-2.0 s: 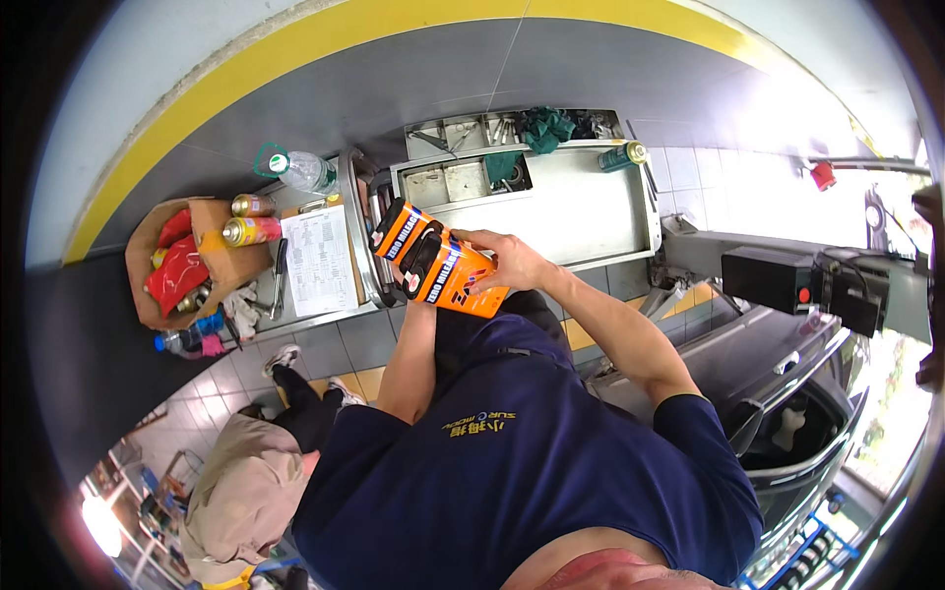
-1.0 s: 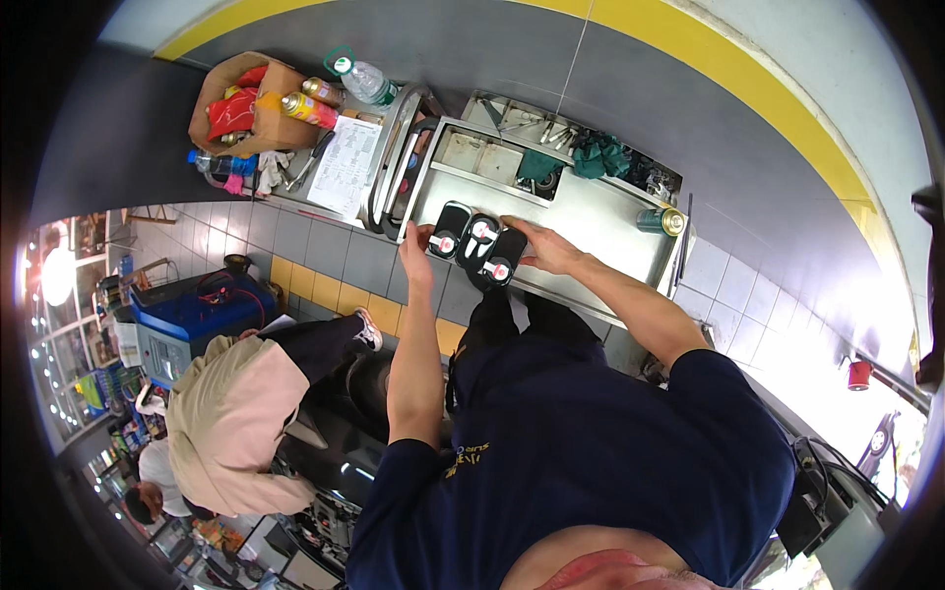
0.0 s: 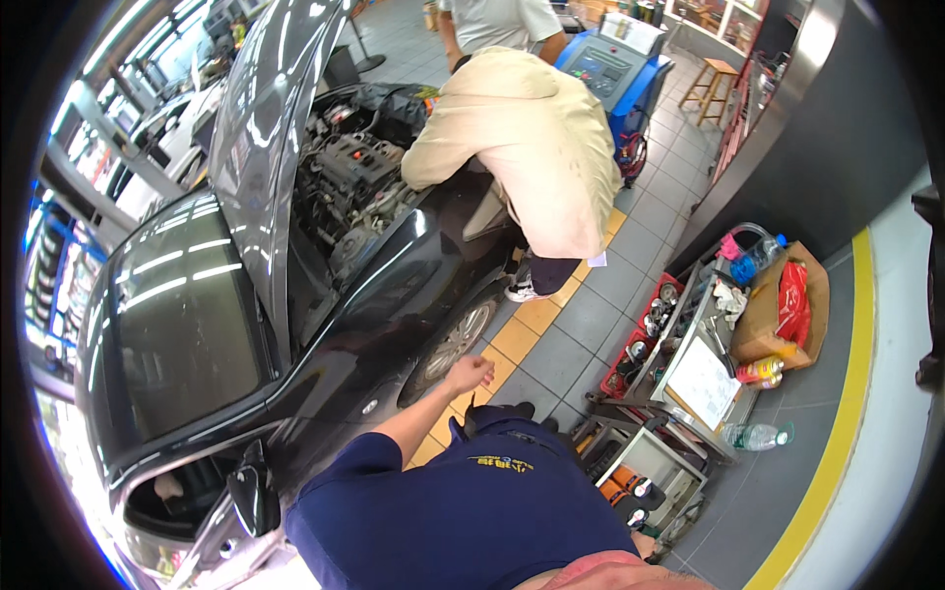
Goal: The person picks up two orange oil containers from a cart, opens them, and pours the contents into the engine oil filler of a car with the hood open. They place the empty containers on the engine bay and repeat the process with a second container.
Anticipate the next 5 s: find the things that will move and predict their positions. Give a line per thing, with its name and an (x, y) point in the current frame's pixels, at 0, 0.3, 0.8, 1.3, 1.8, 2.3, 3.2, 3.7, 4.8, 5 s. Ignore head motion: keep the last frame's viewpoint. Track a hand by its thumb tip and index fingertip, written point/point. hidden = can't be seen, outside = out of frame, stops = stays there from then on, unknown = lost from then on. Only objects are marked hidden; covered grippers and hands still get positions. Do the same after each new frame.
green cloth: (661, 492) (675, 463) (699, 404) (649, 388) (631, 367) (629, 379) (633, 391) (633, 392) (630, 385) (630, 385)
left hand: (492, 362)/(491, 373) (473, 307)/(475, 304) (518, 410)/(537, 374) (429, 466)/(441, 434) (381, 478)/(384, 439) (459, 472)/(463, 430) (488, 520)/(487, 477) (501, 514)/(495, 464) (506, 486)/(493, 425) (491, 504)/(475, 439)
right hand: (642, 532)/(642, 540) (676, 523)/(674, 531) (713, 399)/(716, 403) (662, 374)/(664, 378) (656, 351)/(660, 354) (653, 362)/(656, 363) (652, 378)/(655, 379) stops

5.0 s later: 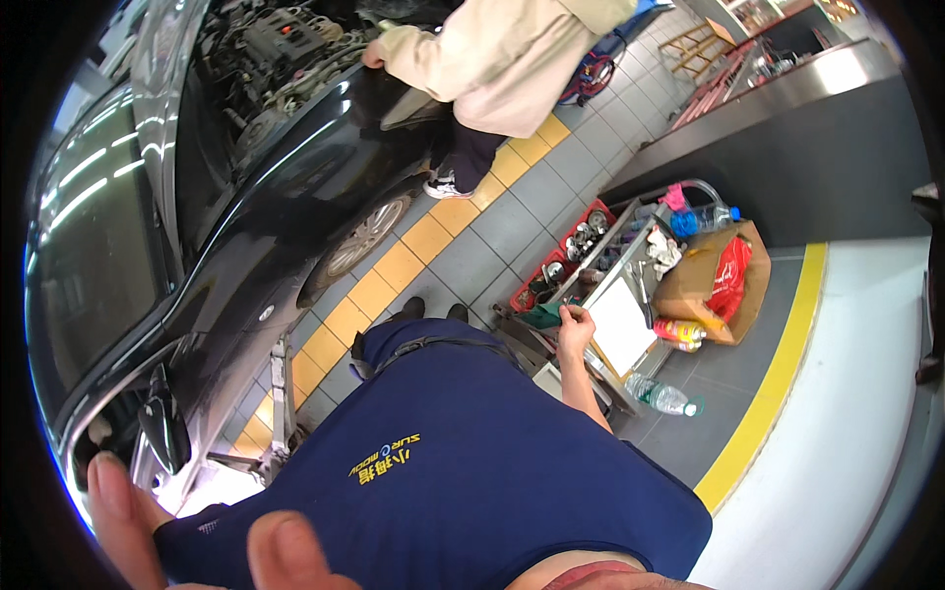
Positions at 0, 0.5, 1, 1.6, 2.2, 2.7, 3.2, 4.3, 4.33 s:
green cloth: (542, 314) (550, 327) (584, 375) (546, 500) (475, 480) stops
left hand: (356, 543)/(320, 487) (351, 511)/(318, 440) (389, 256)/(385, 246) (384, 269)/(378, 278) (398, 265)/(389, 273) (384, 264)/(380, 274) (366, 311)/(369, 321) (358, 287)/(358, 298) (360, 285)/(359, 296)
right hand: (561, 306)/(563, 308) (572, 320)/(574, 322) (605, 388)/(610, 387) (564, 514)/(563, 514) (497, 486)/(493, 490) (557, 439)/(562, 444) (540, 384)/(552, 379) (502, 448)/(539, 452) (502, 446)/(540, 451)

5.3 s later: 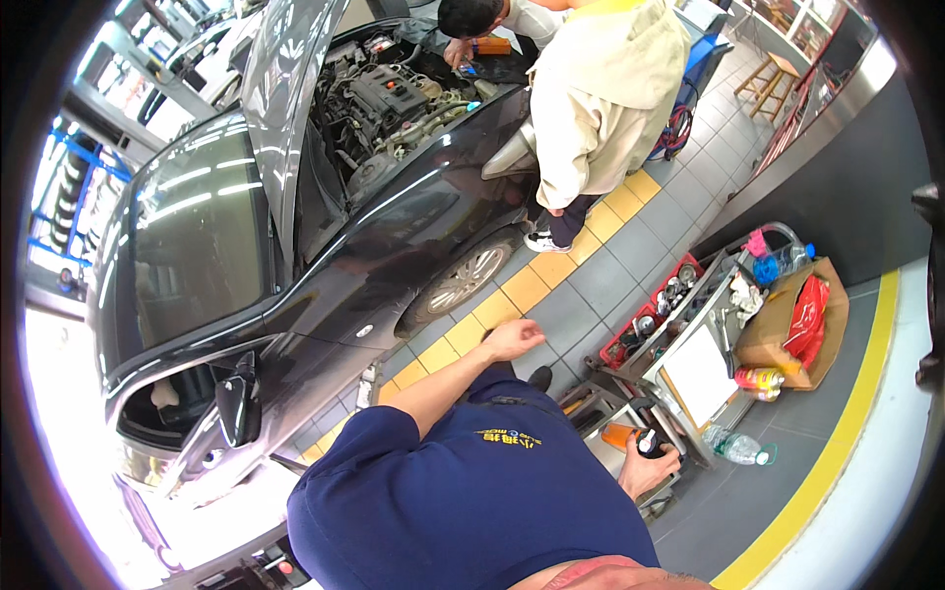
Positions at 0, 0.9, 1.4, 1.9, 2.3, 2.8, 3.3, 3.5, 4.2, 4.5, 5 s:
orange oil can: (629, 440) (440, 237) (411, 190) (424, 198) (432, 214) (441, 218) (443, 212) (444, 210) (437, 216) (441, 222) (444, 229)
black oil can cap: (650, 444) (483, 245) (434, 198) (448, 208) (458, 214) (467, 217) (468, 210) (468, 210) (477, 204) (482, 208) (485, 220)
left hand: (542, 341)/(539, 336) (473, 263)/(469, 226) (448, 221)/(425, 182) (447, 228)/(433, 192) (453, 239)/(445, 202) (466, 244)/(451, 208) (469, 239)/(454, 204) (470, 236)/(456, 201) (473, 246)/(454, 218) (472, 254)/(454, 226) (473, 258)/(456, 228)
right hand: (636, 435)/(661, 447) (445, 248)/(472, 210) (408, 212)/(420, 159) (421, 217)/(434, 177) (426, 221)/(449, 191) (438, 225)/(463, 197) (438, 217)/(460, 188) (440, 215)/(461, 189) (445, 208)/(466, 198) (452, 215)/(474, 208) (467, 225)/(474, 228)

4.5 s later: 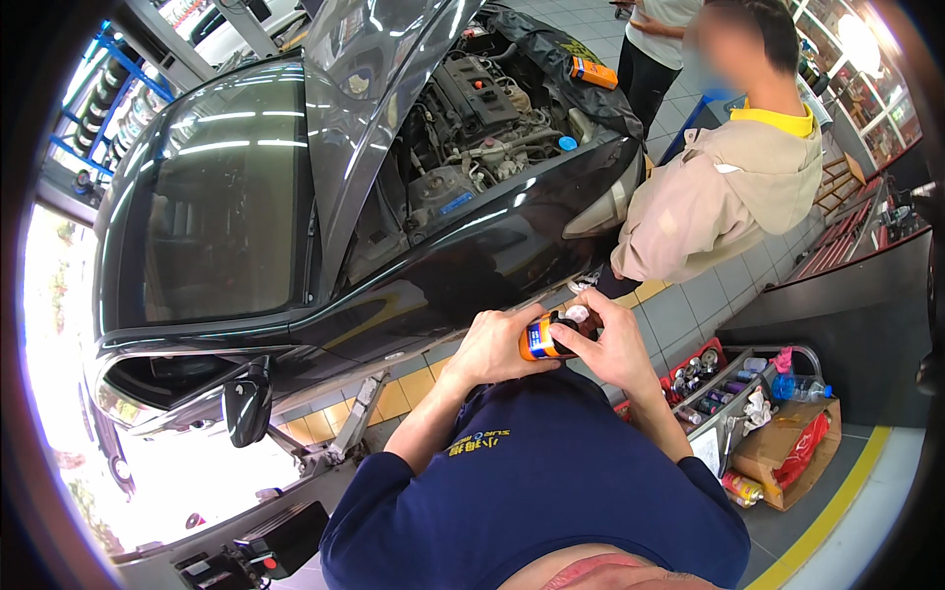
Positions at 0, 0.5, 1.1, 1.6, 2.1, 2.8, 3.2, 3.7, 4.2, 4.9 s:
orange oil can: (542, 338) (541, 342) (550, 357) (553, 362) (549, 360) (541, 358) (556, 365) (566, 416) (600, 438) (642, 461)
black oil can cap: (582, 322) (577, 330) (582, 350) (597, 359) (607, 364) (621, 341) (660, 375) (652, 478) (680, 529) hidden
left hand: (555, 363)/(542, 324) (554, 367)/(544, 326) (567, 374)/(552, 341) (569, 386)/(559, 344) (556, 390)/(558, 343) (558, 372)/(567, 331) (554, 370)/(567, 341) (568, 405)/(581, 407) (611, 437)/(621, 423) (642, 479)/(657, 444)
right hand: (552, 328)/(574, 321) (562, 338)/(565, 337) (567, 348)/(585, 359) (606, 353)/(621, 367) (586, 378)/(626, 374) (588, 357)/(604, 334) (597, 363)/(621, 350) (590, 457)/(596, 461) (660, 503)/(666, 501) (670, 492)/(670, 489)

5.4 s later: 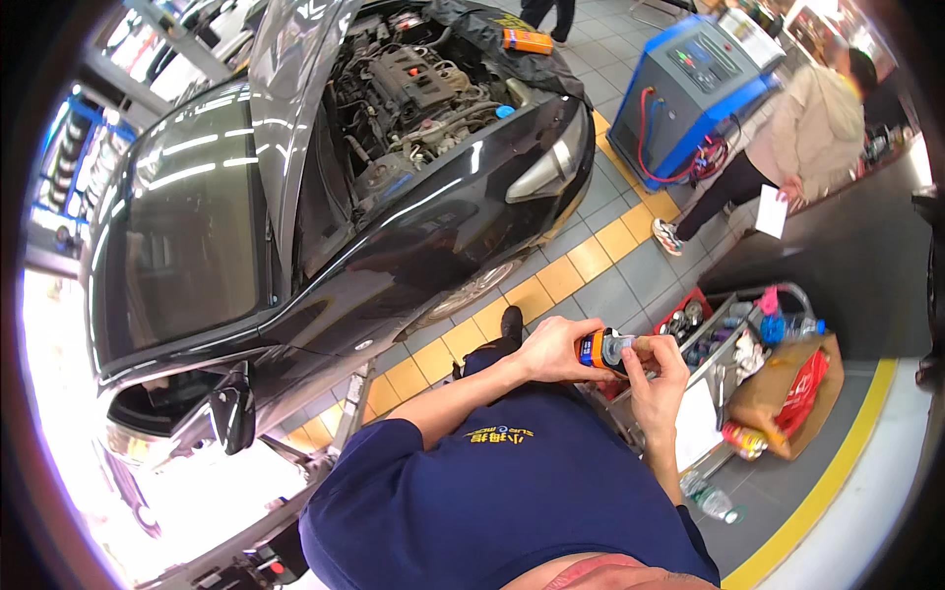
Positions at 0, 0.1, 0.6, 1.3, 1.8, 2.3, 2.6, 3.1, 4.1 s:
orange oil can: (595, 353) (591, 328) (581, 265) (609, 182) (618, 189) (644, 293) (622, 306) (644, 351) (636, 342)
left hand: (611, 379)/(599, 341) (609, 354)/(596, 317) (593, 282)/(587, 241) (605, 210)/(604, 165) (605, 212)/(606, 180) (616, 290)/(642, 274) (622, 322)/(647, 307) (633, 356)/(659, 337) (627, 347)/(651, 327)
right hand: (626, 349)/(635, 346) (621, 326)/(629, 320) (596, 255)/(604, 251) (602, 181)/(623, 179) (607, 173)/(610, 177) (642, 261)/(641, 283) (671, 335)/(672, 351) (598, 481)/(587, 482) (590, 467)/(593, 477)

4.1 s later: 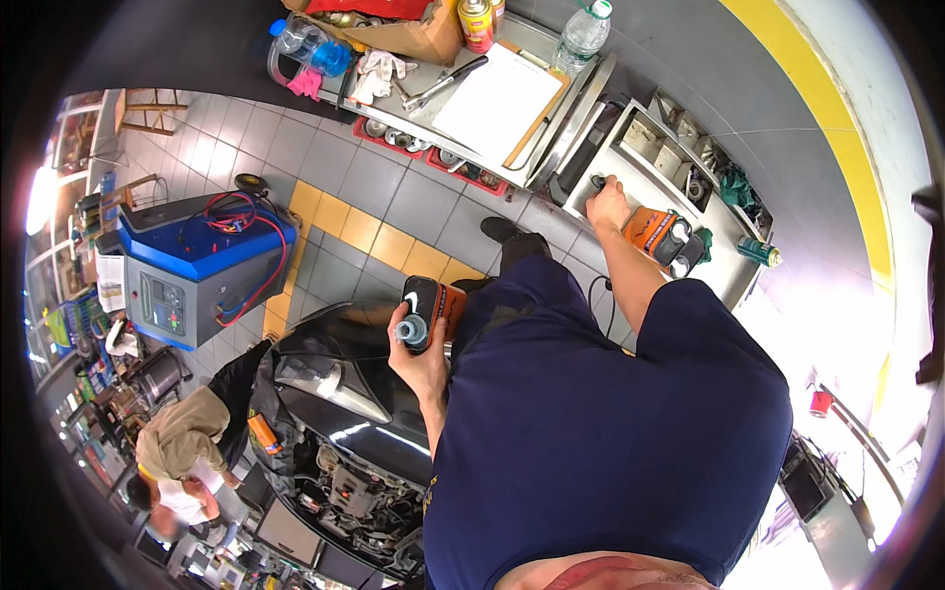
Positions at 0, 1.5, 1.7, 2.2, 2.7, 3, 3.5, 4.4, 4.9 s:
orange oil can: (430, 311) (380, 339) (340, 383) (297, 466) (267, 456) (255, 452) (295, 471) (319, 474) (340, 471)
white seal strip: hidden (359, 330) (317, 378) (291, 491) (287, 496) (286, 483) hidden hidden hidden
left hand: (440, 320)/(407, 304) (395, 340)/(354, 336) (356, 383)/(316, 385) (293, 492)/(280, 480) (292, 509)/(285, 492) (287, 488)/(285, 477) (311, 476)/(319, 487) (383, 471)/(397, 474) (389, 460)/(397, 467)
right hand: (596, 196)/(606, 185) (517, 157)/(520, 152) (375, 276)/(352, 261) (294, 460)/(274, 453) (264, 456)/(258, 462) (247, 450)/(251, 460) (284, 473)/(287, 477) (316, 488)/(318, 493) (344, 488)/(346, 487)

